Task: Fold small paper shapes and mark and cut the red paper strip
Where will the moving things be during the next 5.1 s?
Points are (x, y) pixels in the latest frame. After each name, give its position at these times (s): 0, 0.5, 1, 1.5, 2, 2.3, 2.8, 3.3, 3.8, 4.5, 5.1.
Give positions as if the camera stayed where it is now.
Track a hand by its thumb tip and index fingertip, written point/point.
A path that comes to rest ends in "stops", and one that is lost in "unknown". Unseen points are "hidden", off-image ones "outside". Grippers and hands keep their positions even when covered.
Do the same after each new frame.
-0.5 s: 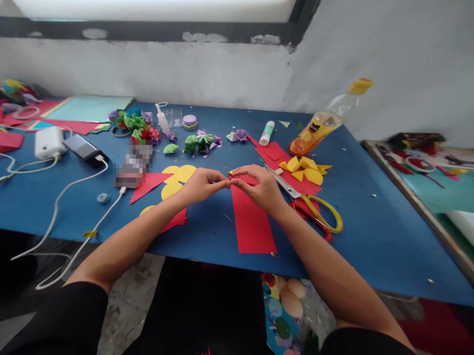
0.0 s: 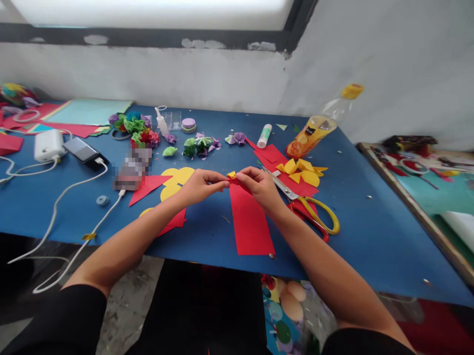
small folded red paper piece: (230, 180) (229, 181) (228, 179) (224, 164) (219, 188) (219, 192) (219, 178) (210, 171) stops
left hand: (229, 183)/(230, 184) (228, 181)/(228, 187) (229, 178)/(229, 184) (217, 168)/(218, 167) (224, 184)/(223, 184) (225, 189)/(225, 190) (223, 178)/(220, 178) (235, 200)/(238, 191) unknown
right hand: (236, 173)/(237, 178) (230, 180)/(230, 183) (230, 178)/(229, 177) (240, 171)/(239, 167) (233, 181)/(232, 178) (232, 183)/(233, 176) (243, 169)/(239, 166) (252, 169)/(248, 167) (264, 160)/(260, 158) (269, 181)/(265, 176) (276, 178)/(262, 179)

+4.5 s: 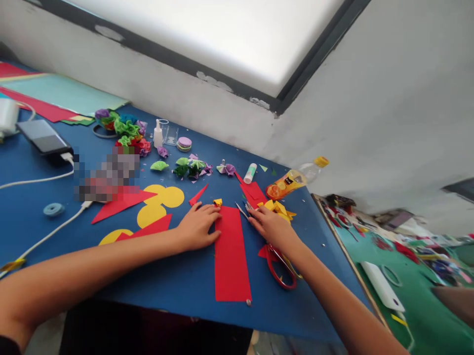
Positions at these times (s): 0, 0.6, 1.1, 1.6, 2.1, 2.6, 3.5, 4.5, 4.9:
wide red paper strip: (231, 252) (233, 251) (270, 206) (236, 259) (218, 262) (212, 278) stops
blue and silver drawing compass: (247, 207) (249, 209) (278, 200) (281, 199) (240, 221) (237, 240) (233, 247) (231, 255) (232, 250)
left hand: (222, 231)/(224, 219) (227, 224)/(224, 210) (244, 167)/(249, 166) (215, 211)/(216, 209) (209, 218)/(215, 210) (210, 225)/(216, 219) (208, 224)/(211, 220) (207, 224)/(211, 220) unknown
right hand: (252, 217)/(249, 210) (258, 215)/(245, 213) (269, 202)/(264, 197) (267, 199)/(259, 195) (226, 232)/(226, 228) (219, 248)/(214, 245) (214, 249)/(213, 251) (213, 252)/(214, 260) (215, 250)/(215, 255)

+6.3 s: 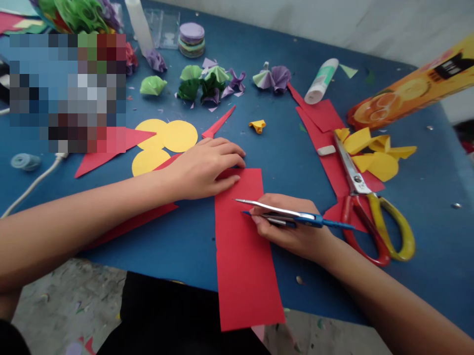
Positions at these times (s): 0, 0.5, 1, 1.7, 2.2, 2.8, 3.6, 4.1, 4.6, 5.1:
wide red paper strip: (245, 247) (245, 247) (245, 247) (245, 247) (245, 247) (240, 229) (247, 226) stops
blue and silver drawing compass: (292, 216) (285, 218) (293, 224) (322, 218) (324, 217) (281, 223) (286, 221) (289, 219) (287, 224) (287, 233)
left hand: (237, 176)/(242, 169) (237, 176)/(242, 169) (243, 193)/(249, 167) (235, 212)/(242, 175) (241, 211)/(238, 174) (237, 161)/(241, 150) (235, 162)/(236, 165) (233, 164)/(236, 166) (236, 172)/(236, 171) (236, 173)/(236, 171)
right hand: (258, 212)/(254, 218) (250, 211)/(248, 220) (254, 221)/(251, 228) (276, 214)/(269, 218) (277, 211)/(269, 216) (248, 223)/(243, 229) (251, 219)/(246, 225) (253, 213)/(248, 220) (250, 213)/(249, 225) (248, 220)/(250, 233)

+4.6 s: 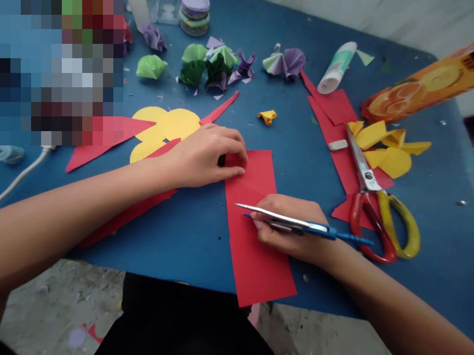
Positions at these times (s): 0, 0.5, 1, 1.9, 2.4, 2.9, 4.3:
blue and silver drawing compass: (300, 225) (300, 234) (301, 233) (308, 229) (310, 227) (309, 228) (320, 222)
right hand: (259, 212)/(257, 225) (257, 219)/(259, 233) (259, 224)/(263, 238) (264, 219)/(266, 232) (265, 215)/(268, 229) (265, 219)/(266, 230) (276, 214)/(273, 225)

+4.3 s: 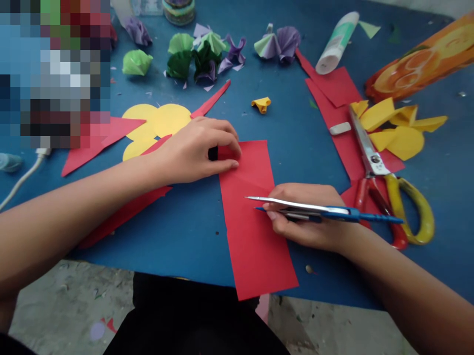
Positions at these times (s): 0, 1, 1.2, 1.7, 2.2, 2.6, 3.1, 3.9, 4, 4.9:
blue and silver drawing compass: (319, 210) (313, 211) (308, 215) (317, 212) (311, 217) (319, 212) (317, 210) (317, 219) stops
right hand: (274, 205)/(271, 217) (274, 201)/(271, 214) (271, 208)/(267, 218) (277, 203)/(275, 216) (271, 211)/(269, 222) (277, 206)/(275, 219) (275, 206)/(274, 217) (271, 214)/(275, 225) (272, 215)/(275, 224) (273, 214)/(279, 228)

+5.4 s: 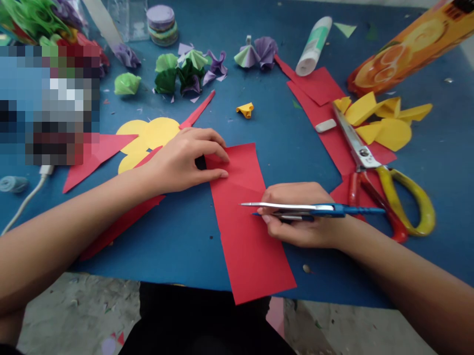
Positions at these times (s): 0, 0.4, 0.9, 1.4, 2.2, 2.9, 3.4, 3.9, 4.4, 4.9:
wide red paper strip: (247, 221) (247, 221) (247, 221) (244, 217) (242, 199) stops
blue and silver drawing compass: (310, 209) (308, 211) (308, 209) (324, 185) (311, 174) (296, 201) (281, 210) (281, 216) (283, 211) (287, 213)
left hand: (228, 170)/(226, 163) (228, 171)/(227, 163) (228, 171)/(227, 163) (225, 168)/(228, 156) (222, 168)/(233, 137) (224, 178)/(238, 135) stops
right hand: (265, 210)/(269, 221) (265, 215)/(268, 225) (267, 209)/(270, 220) (272, 196)/(275, 201) (260, 185)/(256, 179) (254, 213)/(246, 212) (246, 216)/(241, 220) (247, 220)/(242, 227) (249, 217)/(245, 226) (251, 220)/(251, 231)

